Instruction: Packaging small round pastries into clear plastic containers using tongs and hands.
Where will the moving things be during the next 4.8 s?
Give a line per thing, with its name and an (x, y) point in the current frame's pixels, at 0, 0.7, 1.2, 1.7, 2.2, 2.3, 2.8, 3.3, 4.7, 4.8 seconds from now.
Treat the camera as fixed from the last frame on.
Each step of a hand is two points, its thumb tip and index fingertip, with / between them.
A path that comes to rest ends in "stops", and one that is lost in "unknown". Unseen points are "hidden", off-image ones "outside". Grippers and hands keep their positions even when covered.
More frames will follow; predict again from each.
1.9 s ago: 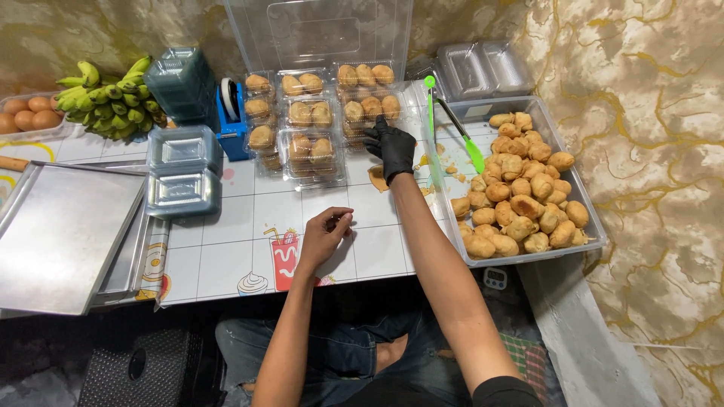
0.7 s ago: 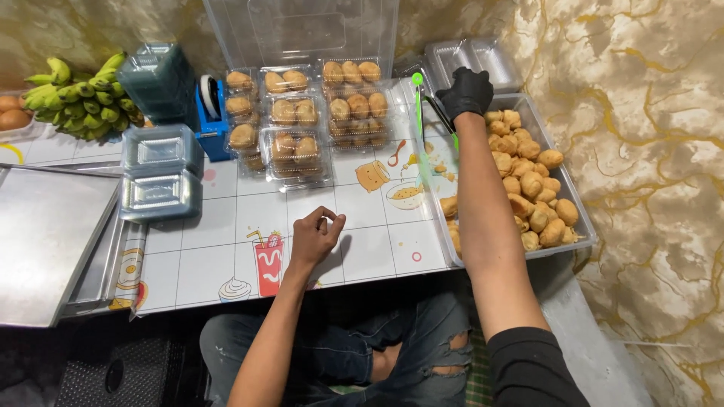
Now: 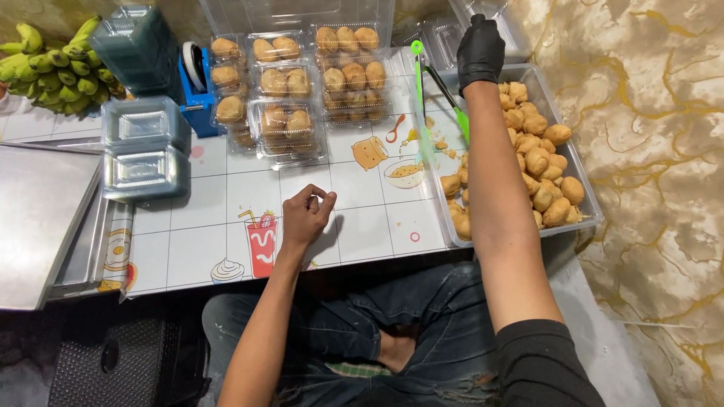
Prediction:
nested bunch of empty clear clamshells: (486, 28) (483, 27) (464, 34) (424, 51) (383, 170) (381, 173) (372, 202) (357, 202) (365, 182) (370, 183)
left hand: (332, 195)/(325, 207) (331, 195)/(325, 209) (335, 198)/(327, 211) (336, 199)/(331, 209) (341, 209)/(337, 210) (348, 212)/(338, 200) (377, 259)/(344, 190) (362, 244)/(345, 192) (360, 226)/(343, 177) (360, 225)/(344, 176)
right hand: (471, 29)/(473, 19) (474, 38)/(479, 36) outside outside (343, 101)/(366, 106) (342, 111)/(361, 113) (331, 152)/(341, 149) (336, 168)/(345, 167) (365, 213)/(364, 200) (362, 213)/(361, 196)

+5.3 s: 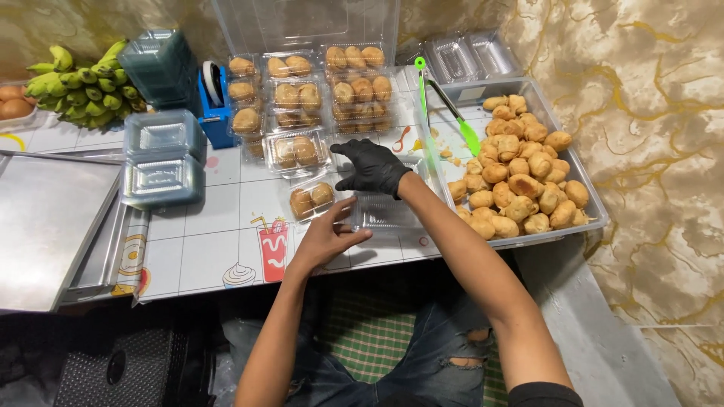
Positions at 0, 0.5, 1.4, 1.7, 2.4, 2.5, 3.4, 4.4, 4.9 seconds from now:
clear box with two pastries: (311, 200) (314, 206) (309, 216) (305, 221) (315, 157) (313, 148) (304, 147) hidden hidden
clear box with two pastries: (296, 151) (296, 151) (261, 181) (259, 187) (253, 186) (252, 187) (253, 185) (289, 134) (296, 128)
left hand: (371, 235)/(354, 196) (292, 205)/(257, 191) (263, 183)/(230, 181) (261, 185)/(237, 183) (249, 188)/(229, 187) (249, 187)/(229, 187) (247, 189)/(228, 188) (288, 133)/(268, 138) (287, 125)/(266, 116)
right hand: (337, 190)/(333, 149) (323, 194)/(334, 171) (307, 208)/(317, 187) (307, 210)/(312, 194) (327, 150)/(335, 140) (324, 140)/(333, 132) (308, 171)/(310, 142) (312, 154)/(305, 130) (316, 150)/(310, 123)

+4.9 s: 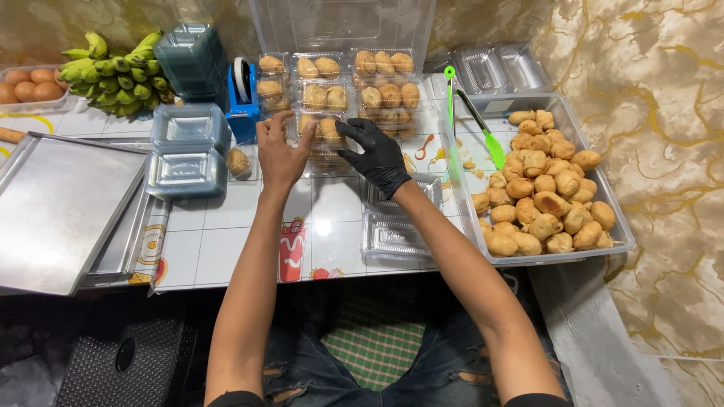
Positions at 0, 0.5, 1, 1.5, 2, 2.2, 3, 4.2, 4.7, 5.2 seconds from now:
small clear box with one pastry: (238, 162) hidden hidden hidden (273, 130) (275, 126) (272, 122) (271, 116) stops
left hand: (314, 125)/(293, 115) (261, 147)/(251, 127) (254, 169)/(242, 145) (264, 138)/(258, 121) (287, 147)/(277, 120) (286, 144)/(283, 121) (279, 137)/(275, 121) (272, 136)/(236, 105) (369, 242)/(360, 210) (377, 243)/(367, 215)
right hand: (339, 152)/(336, 124) (339, 159)/(342, 121) (358, 168)/(369, 129) (393, 191)/(408, 159) (409, 206)/(423, 180) (395, 235)/(407, 202) (403, 245)/(408, 215) (402, 244)/(409, 214) (396, 237)/(400, 213) (394, 247)/(395, 236)

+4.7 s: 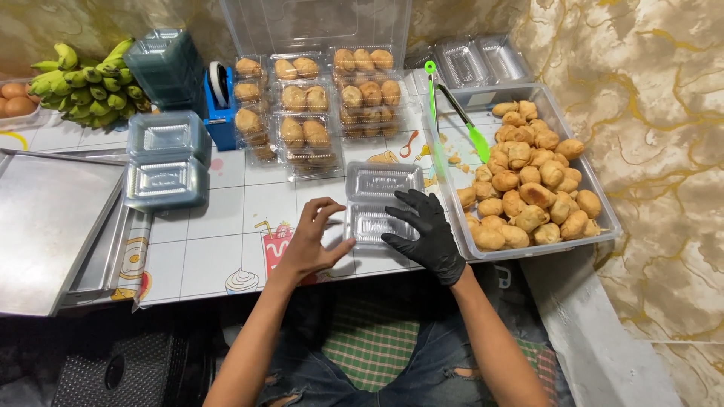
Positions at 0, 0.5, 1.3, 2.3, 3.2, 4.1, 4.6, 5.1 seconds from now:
nested bunch of empty clear clamshells: (384, 205) (384, 202) (387, 198) (387, 197) (390, 195) stops
right hand: (383, 237)/(386, 211) (381, 246)/(382, 235) (387, 232)/(385, 224) (377, 233)/(375, 225) (376, 233)/(374, 225) (357, 234)/(350, 222) (354, 230)/(351, 224) (358, 226)/(350, 226)

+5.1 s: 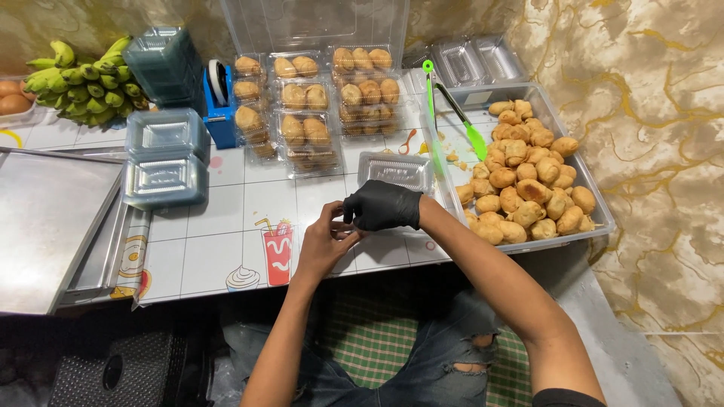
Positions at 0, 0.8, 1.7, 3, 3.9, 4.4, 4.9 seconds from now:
nested bunch of empty clear clamshells: (394, 190) (398, 209) (386, 227) (381, 152) (390, 169) (476, 65) (486, 46)
single empty clear clamshell: hidden (380, 179) (390, 149) hidden hidden (389, 207) (389, 207)
left hand: (366, 230)/(345, 207) (374, 236)/(361, 230) (351, 228)/(356, 190) (377, 206)/(334, 170) (379, 210)/(371, 199) (357, 206)/(356, 213) (356, 205)/(351, 221)
right hand: (358, 224)/(350, 224) (372, 177)/(356, 161) (414, 165)/(407, 152) (407, 197)/(386, 203) (414, 184)/(406, 199) (493, 89)/(483, 101) (485, 59)/(483, 74)

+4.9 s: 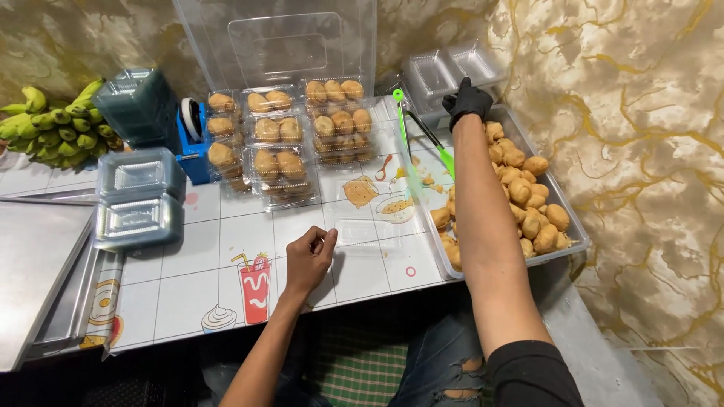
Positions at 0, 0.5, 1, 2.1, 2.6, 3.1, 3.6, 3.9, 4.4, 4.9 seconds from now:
green-tipped tongs: (420, 135) (420, 135) (420, 135) (420, 135) (420, 135) (421, 138) (438, 133) (478, 132) (518, 174) (500, 184)
single empty clear clamshell: (365, 232) (365, 232) (365, 232) (361, 241) stops
left hand: (334, 231)/(330, 247) (329, 227)/(326, 236) (330, 230)/(322, 224) (349, 246)/(348, 209) (340, 246)/(343, 206) stops
right hand: (455, 83)/(455, 96) (457, 94)/(463, 97) (400, 132)/(401, 131) (368, 276)/(359, 270) (407, 136)/(407, 126) (395, 132)/(417, 126) (405, 127)/(411, 105) (447, 125)/(450, 97) (487, 176)/(484, 138) (471, 187)/(472, 157)

